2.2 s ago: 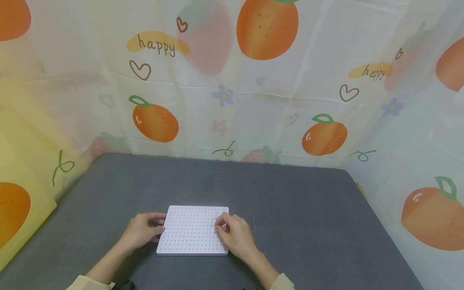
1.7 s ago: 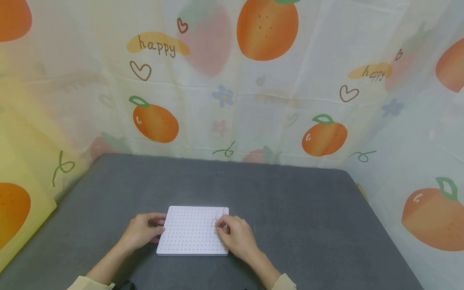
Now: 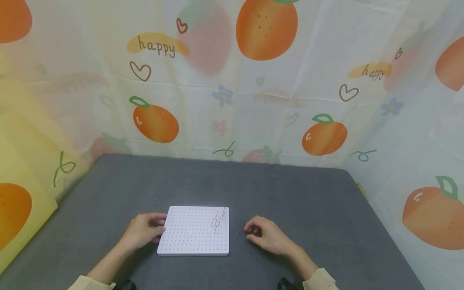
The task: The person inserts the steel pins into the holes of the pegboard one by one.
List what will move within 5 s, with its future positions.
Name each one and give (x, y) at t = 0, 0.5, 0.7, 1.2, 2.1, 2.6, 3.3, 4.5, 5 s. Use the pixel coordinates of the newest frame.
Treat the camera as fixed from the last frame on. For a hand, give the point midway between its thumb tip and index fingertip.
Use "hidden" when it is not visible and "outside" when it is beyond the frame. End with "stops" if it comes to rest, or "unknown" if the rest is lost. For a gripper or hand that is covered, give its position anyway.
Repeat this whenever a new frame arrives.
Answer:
thin steel pin: (244, 240) (244, 240) (244, 240) (244, 240) (244, 239) (243, 234) (239, 230) (231, 223) (226, 224)
right hand: (242, 233) (242, 235) (242, 235) (242, 236) (243, 236) (242, 232) (238, 229) (228, 219) (223, 221)

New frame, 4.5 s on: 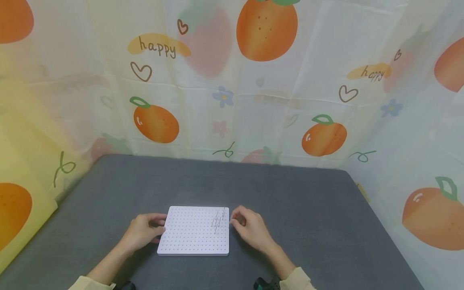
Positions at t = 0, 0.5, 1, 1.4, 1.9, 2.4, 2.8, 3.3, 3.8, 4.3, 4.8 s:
right hand: (228, 219) (223, 221) (220, 223) (220, 224) (220, 225) (228, 221) (238, 219) (238, 225) stops

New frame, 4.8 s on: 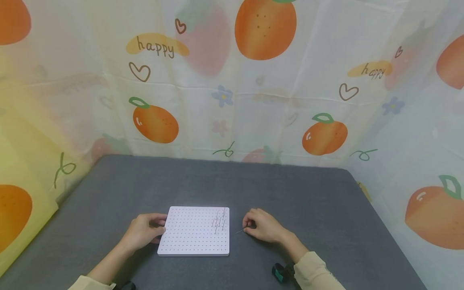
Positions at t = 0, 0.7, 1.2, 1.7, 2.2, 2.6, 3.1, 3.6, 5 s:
thin steel pin: (240, 230) (241, 230) (241, 224) (236, 219) (233, 221) (229, 221) stops
right hand: (241, 228) (241, 228) (240, 222) (234, 218) (230, 217) (226, 217) (224, 219) (223, 221) (233, 218)

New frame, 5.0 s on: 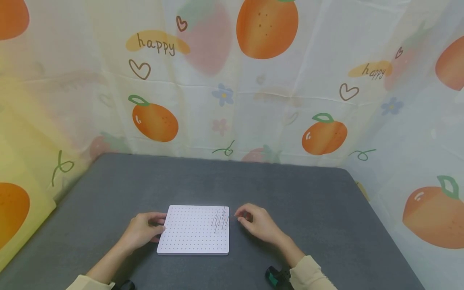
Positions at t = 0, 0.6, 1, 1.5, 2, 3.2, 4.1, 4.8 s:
right hand: (233, 217) (245, 213) (249, 219) (248, 221) (250, 219) (251, 221) (251, 221) (248, 219)

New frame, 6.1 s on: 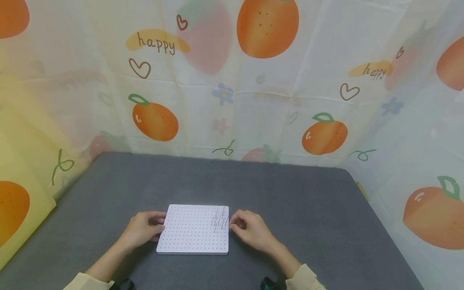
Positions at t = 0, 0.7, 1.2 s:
thin steel pin: (230, 227) (223, 231) (222, 232)
right hand: (227, 225) (221, 229) (219, 231)

